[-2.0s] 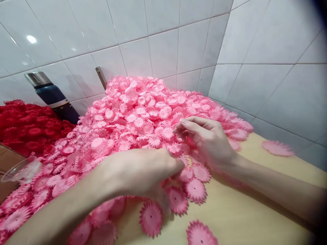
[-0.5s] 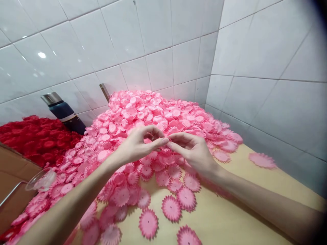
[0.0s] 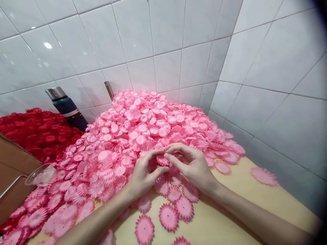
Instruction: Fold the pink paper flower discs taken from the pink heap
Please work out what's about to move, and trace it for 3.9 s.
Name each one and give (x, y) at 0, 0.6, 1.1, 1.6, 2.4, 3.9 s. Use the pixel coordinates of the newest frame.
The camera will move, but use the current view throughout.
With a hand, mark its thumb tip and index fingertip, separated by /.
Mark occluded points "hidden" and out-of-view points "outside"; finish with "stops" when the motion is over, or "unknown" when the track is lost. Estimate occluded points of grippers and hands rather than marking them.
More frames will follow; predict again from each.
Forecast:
left hand: (170, 168)/(167, 153) (162, 162)/(161, 150) (163, 166)/(165, 154) (162, 167)/(162, 155) (164, 166)/(164, 166) (163, 167)/(165, 168)
right hand: (167, 156)/(166, 154) (164, 163)/(163, 160) (165, 162)/(166, 161) (167, 163)/(161, 164) (162, 163)/(162, 160) (162, 162)/(163, 162)

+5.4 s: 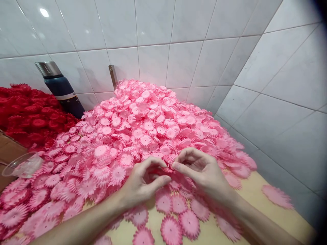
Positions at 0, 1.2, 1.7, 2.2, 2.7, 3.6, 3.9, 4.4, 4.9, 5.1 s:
pink paper flower disc: (171, 231) (176, 230) (164, 169) (169, 164) (162, 162) (170, 172) (170, 170) (168, 168) (168, 174) (174, 244)
left hand: (170, 176)/(169, 171) (172, 240)/outside (161, 159)/(163, 161) (174, 177)/(173, 155) (164, 166)/(168, 160) (173, 185)/(179, 161) (178, 189)/(173, 164) (164, 170)/(168, 177) (164, 174)/(166, 185) (166, 232)/outside
right hand: (173, 165)/(177, 163) (181, 155)/(181, 161) (172, 182)/(171, 170) (178, 168)/(173, 169) (180, 163)/(174, 169) (172, 176)/(171, 180) (172, 174)/(171, 181) (172, 172)/(172, 178) (178, 160)/(175, 171) (185, 152)/(180, 162)

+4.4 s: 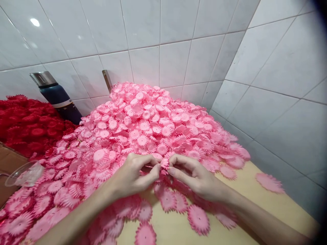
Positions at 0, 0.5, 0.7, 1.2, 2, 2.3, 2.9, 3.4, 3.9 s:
pink paper flower disc: (165, 165) (164, 171) (173, 237) stops
pink paper flower disc: (198, 219) (198, 219) (198, 219) (202, 228) (158, 155) (158, 157) (160, 159) (164, 161) (170, 170)
left hand: (160, 167)/(165, 174) (161, 172)/(163, 182) (165, 225)/(170, 237) (205, 236)/(200, 224) (165, 162)/(164, 146) (164, 163)/(162, 147) (167, 164)/(161, 159) (168, 169)/(168, 151) (174, 176)/(182, 178)
right hand: (168, 168)/(169, 175) (173, 157)/(171, 167) (180, 149)/(176, 159) (180, 149)/(177, 161) (172, 157)/(173, 156) (172, 157)/(173, 156) (167, 173)/(168, 164) (169, 167)/(166, 165) (171, 174)/(171, 176)

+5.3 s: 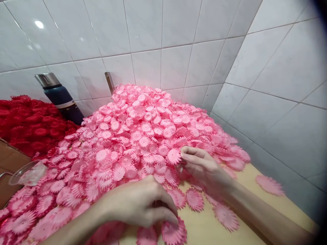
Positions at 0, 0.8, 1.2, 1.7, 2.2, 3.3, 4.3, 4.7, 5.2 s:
pink paper flower disc: (174, 157) (169, 170) (170, 172) (168, 166) (168, 167) (169, 164) (168, 168) stops
left hand: (181, 223)/(182, 230) (177, 184)/(175, 165) (177, 187)/(173, 167) (170, 162)/(164, 167) (168, 166)/(167, 171) (170, 174)/(166, 175) (171, 176)/(166, 179) (172, 173)/(170, 177) (168, 168)/(167, 175)
right hand: (181, 155)/(181, 157) (174, 174)/(173, 179) (171, 182)/(170, 180) (171, 171)/(173, 176) (171, 170)/(173, 177) (169, 170)/(172, 178) (169, 176)/(172, 182) (168, 182)/(173, 179) (168, 181)/(172, 179)

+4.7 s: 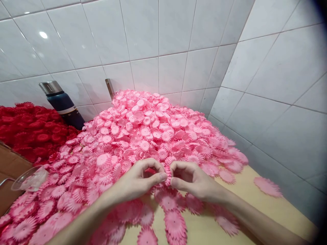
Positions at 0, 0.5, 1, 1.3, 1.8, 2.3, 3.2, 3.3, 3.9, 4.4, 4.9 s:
pink paper flower disc: (168, 173) (167, 173) (165, 168) (166, 167) (167, 167) (167, 170) (164, 173) (165, 170) (165, 171) (165, 174) (163, 168)
left hand: (171, 176)/(169, 180) (166, 171)/(166, 179) (163, 166)/(165, 170) (161, 163)/(164, 168) (142, 146)/(143, 141) (169, 178)/(166, 184) (151, 161)/(151, 171) (141, 151)/(142, 160) (170, 178)/(164, 183) (166, 170)/(164, 182) (142, 147)/(142, 142)
right hand: (167, 185)/(172, 183) (167, 185)/(171, 182) (167, 177)/(168, 178) (165, 175)/(176, 180) (169, 169)/(173, 176) (167, 175)/(171, 182) (166, 180)/(171, 179) (167, 178)/(173, 178) (165, 178)/(167, 182) (164, 182)/(168, 180) (166, 175)/(171, 176)

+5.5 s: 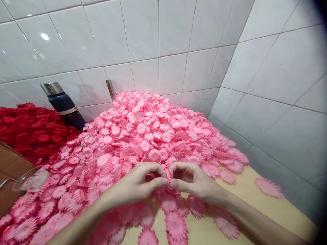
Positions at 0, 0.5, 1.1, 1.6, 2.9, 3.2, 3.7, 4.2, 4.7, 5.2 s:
pink paper flower disc: (169, 176) (167, 175) (164, 173) (165, 171) (164, 170) (165, 171) (171, 159) (165, 168) (165, 173) (164, 174)
left hand: (170, 180)/(168, 188) (168, 179)/(168, 185) (162, 173)/(161, 179) (156, 172)/(160, 178) (171, 173)/(164, 183) (165, 171)/(163, 178) (146, 152)/(143, 154) (171, 173)/(164, 181) (169, 169)/(163, 185) (165, 173)/(161, 182)
right hand: (169, 188)/(170, 182) (167, 181)/(169, 182) (166, 179)/(170, 180) (167, 178)/(173, 180) (165, 180)/(162, 181) (166, 175)/(168, 180) (175, 159)/(176, 164) (166, 176)/(166, 179) (166, 176)/(162, 180) (167, 177)/(165, 180)

